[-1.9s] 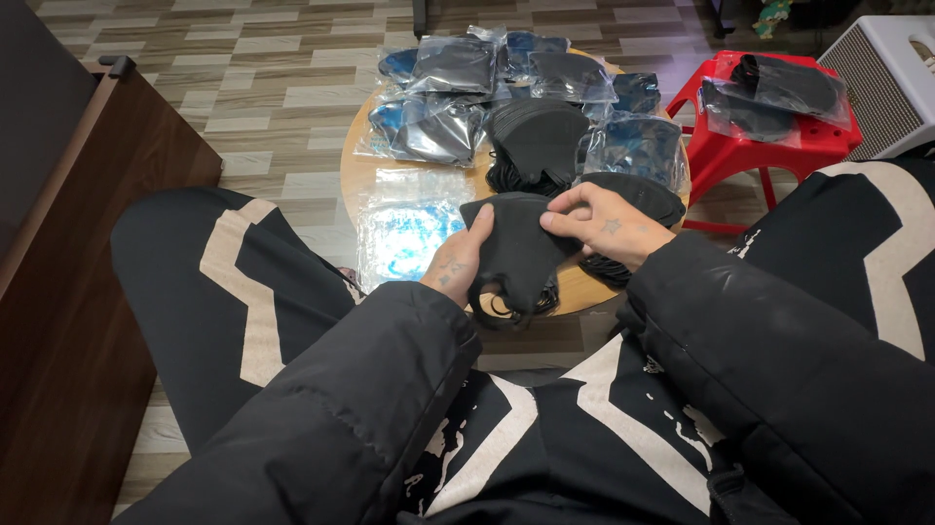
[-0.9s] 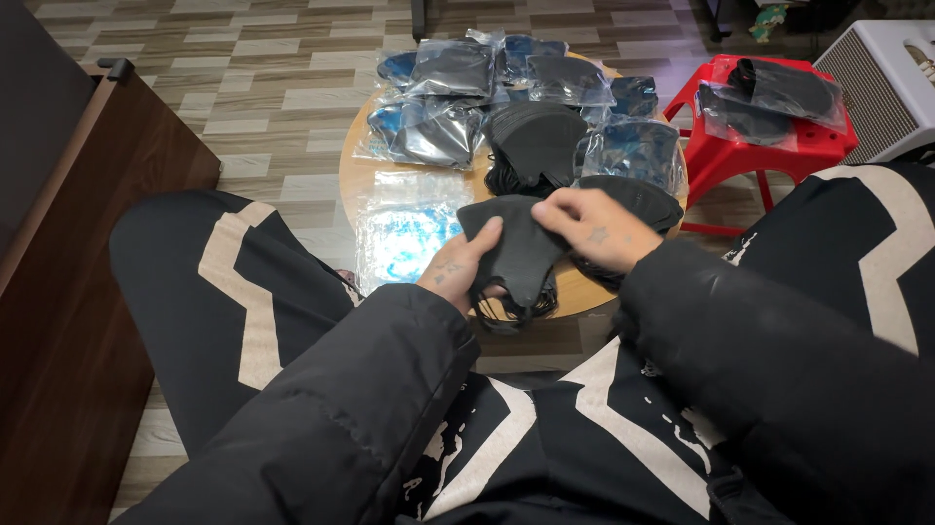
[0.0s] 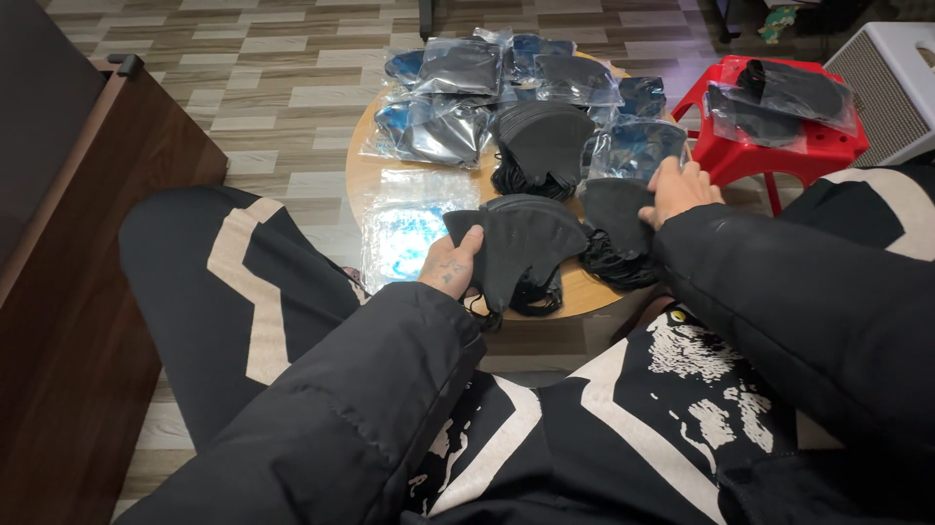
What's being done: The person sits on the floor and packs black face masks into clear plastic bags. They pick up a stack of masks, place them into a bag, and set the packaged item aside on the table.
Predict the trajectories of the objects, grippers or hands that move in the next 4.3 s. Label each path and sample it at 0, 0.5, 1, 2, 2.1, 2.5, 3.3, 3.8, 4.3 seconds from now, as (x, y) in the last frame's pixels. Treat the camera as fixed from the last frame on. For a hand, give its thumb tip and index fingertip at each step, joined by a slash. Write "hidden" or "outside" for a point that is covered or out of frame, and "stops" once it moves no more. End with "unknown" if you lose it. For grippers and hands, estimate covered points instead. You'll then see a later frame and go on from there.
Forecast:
black face mask: (621, 213) (635, 198) (564, 249) hidden hidden hidden hidden hidden hidden
black face mask: hidden hidden hidden (642, 206) (642, 206) (642, 206) (616, 214) (620, 214) (608, 233)
left hand: (482, 225)/(474, 241) (484, 226)/(476, 241) (483, 212)/(481, 229) (493, 183)/(511, 194) (464, 182)/(494, 173) (474, 185)/(506, 177) (478, 225)/(468, 240) (479, 225)/(472, 238) (479, 213)/(476, 230)
right hand: (645, 209)/(657, 190) (671, 175)/(669, 165) (582, 213)/(571, 217) (547, 212)/(542, 226) (551, 208)/(544, 228) (539, 206)/(534, 224) (630, 224)/(628, 215) (648, 205)/(650, 201) (626, 199)/(618, 195)

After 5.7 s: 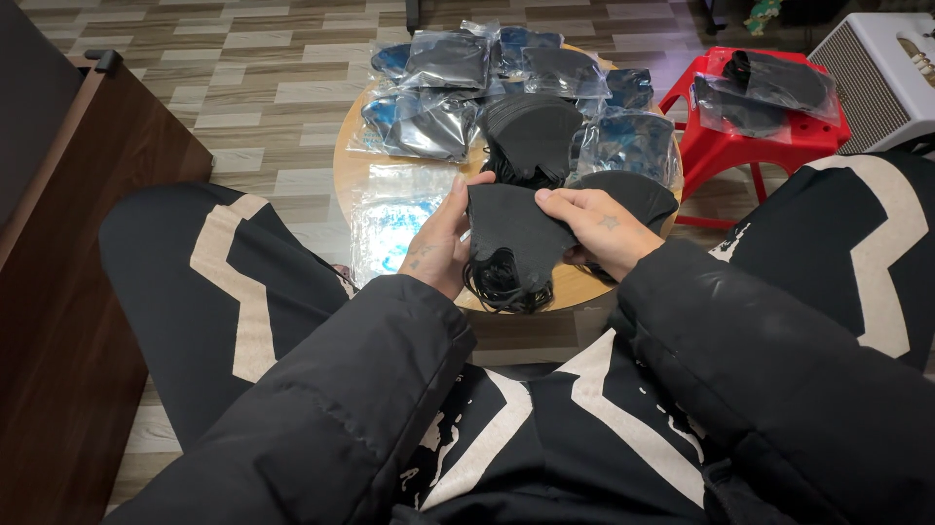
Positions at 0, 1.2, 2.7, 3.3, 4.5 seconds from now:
black face mask: (631, 195) (599, 203) (511, 237) hidden hidden
left hand: (457, 179)/(487, 172) (464, 219)/(457, 232) (503, 209)/(499, 212) (494, 196)/(494, 222) (499, 220)/(488, 232)
right hand: (538, 196)/(531, 221) (608, 219)/(611, 211) (534, 213)/(537, 204) (541, 209)/(553, 198) (548, 195)/(554, 212)

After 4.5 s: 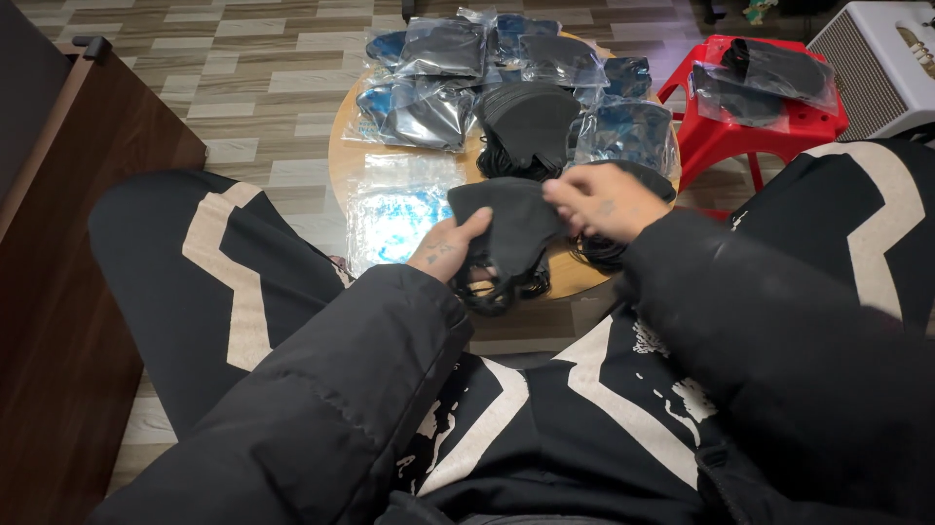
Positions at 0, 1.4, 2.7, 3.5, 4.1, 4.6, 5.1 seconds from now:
black face mask: (643, 181) (627, 175) (515, 223) hidden hidden hidden hidden
left hand: (496, 208)/(486, 221) (477, 207)/(467, 217) (491, 184)/(494, 212) (453, 180)/(490, 181) (463, 203)/(455, 214) (467, 203)/(460, 215) (471, 202)/(463, 212)
right hand: (546, 183)/(552, 201) (648, 179)/(656, 144) (540, 196)/(551, 188) (530, 194)/(527, 222) (610, 193)/(615, 187) (611, 203)/(614, 197) (648, 180)/(655, 154)

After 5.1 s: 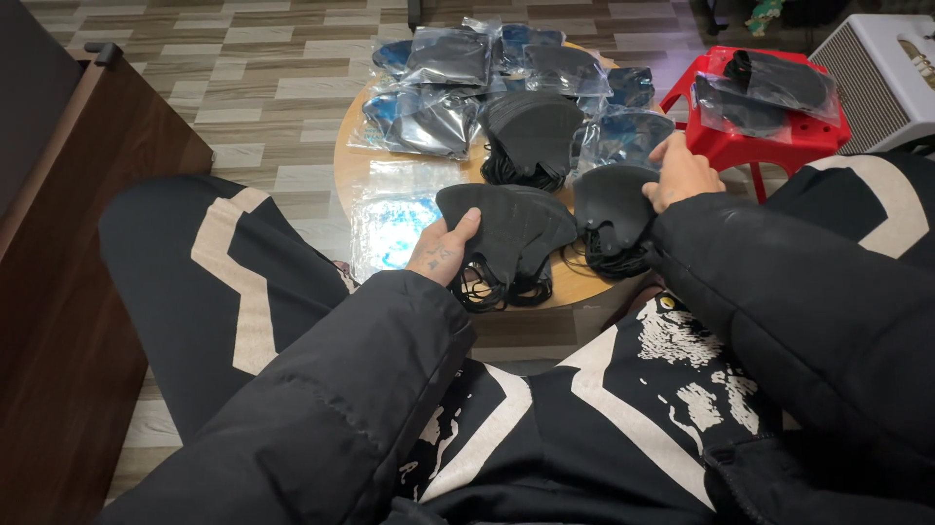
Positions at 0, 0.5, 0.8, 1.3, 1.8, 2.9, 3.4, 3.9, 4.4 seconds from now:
black face mask: (614, 201) (622, 179) (513, 236) (518, 228) hidden hidden hidden hidden hidden
black face mask: hidden hidden hidden (646, 194) (646, 194) (646, 194) (646, 194) (606, 206) (607, 207)
left hand: (476, 208)/(467, 218) (475, 202)/(465, 212) (486, 198)/(476, 207) (475, 173)/(490, 197) (494, 187)/(496, 206) (480, 201)/(472, 215) (468, 211)/(458, 221) (467, 212)/(455, 222) (477, 210)/(463, 223)
right hand: (651, 188)/(658, 161) (656, 149)/(652, 143) (537, 215)/(533, 206) (540, 205)/(553, 199) (531, 190)/(529, 204) (569, 177)/(572, 189) (622, 207)/(625, 205) (647, 189)/(648, 173) (629, 214)/(650, 183)

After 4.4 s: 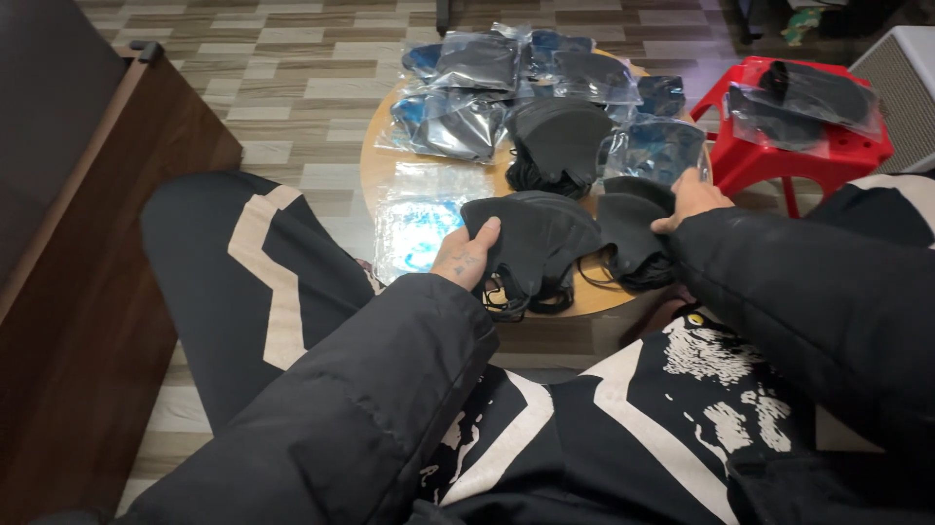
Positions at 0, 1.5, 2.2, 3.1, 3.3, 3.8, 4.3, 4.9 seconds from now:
stack of black face masks: (529, 245) (526, 242) (532, 248) (539, 243) (541, 243) (547, 253) (540, 217) (586, 207)
black face mask: (634, 219) (665, 172) (551, 240) hidden hidden hidden hidden hidden
left hand: (502, 217)/(486, 228) (494, 215)/(490, 228) (526, 202)/(522, 215) (491, 182)/(518, 178) (493, 185)/(520, 182) (541, 231)/(525, 224) (521, 205)/(508, 199) (443, 239)/(405, 224)
right hand: (654, 226)/(677, 195) (720, 141)/(717, 140) (567, 221)/(573, 214) (560, 203)/(552, 227) (562, 197)/(550, 224) (554, 206)/(550, 222) (557, 184)/(555, 192) (591, 190)/(600, 189)

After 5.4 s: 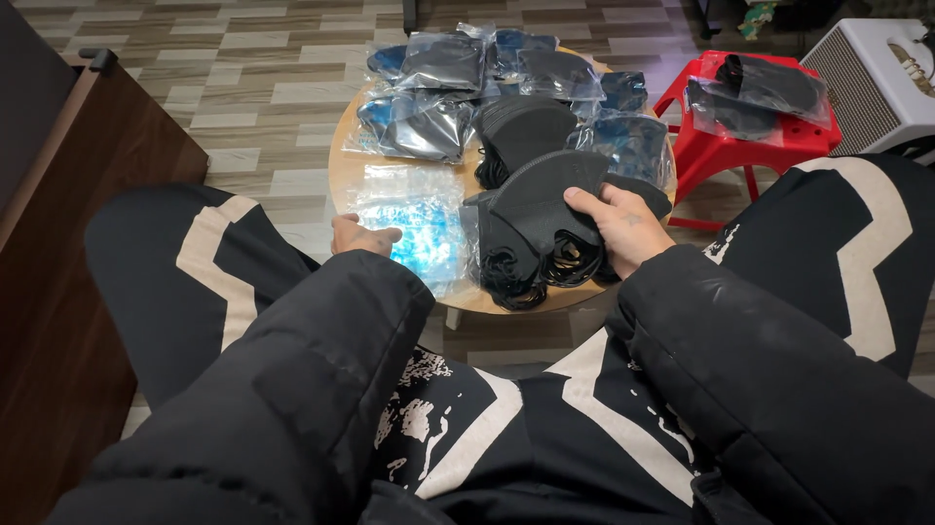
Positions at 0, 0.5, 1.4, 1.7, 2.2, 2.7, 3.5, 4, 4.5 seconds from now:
stack of black face masks: (548, 207) (545, 208) (553, 118) (544, 156) (525, 200) (520, 233) (506, 230) (493, 154) (580, 132)
clear plastic bag: (413, 233) (412, 231) (475, 223) (495, 230) (498, 211) (512, 224) (506, 228) (481, 148) (572, 130)
left hand: (390, 227)/(350, 219) (400, 229)/(387, 219) (471, 197)/(458, 200) (493, 213)/(492, 199) (504, 207)/(494, 198) (492, 190)/(459, 142) (512, 204)/(495, 184) (438, 143)/(445, 148) (550, 171)/(539, 159)
right hand: (558, 188)/(573, 188) (548, 190)/(571, 185) (568, 111)/(558, 86) (551, 149)/(528, 139) (536, 204)/(526, 191) (538, 224)/(526, 219) (520, 218)/(527, 225) (515, 208)/(529, 205) (600, 167)/(615, 173)

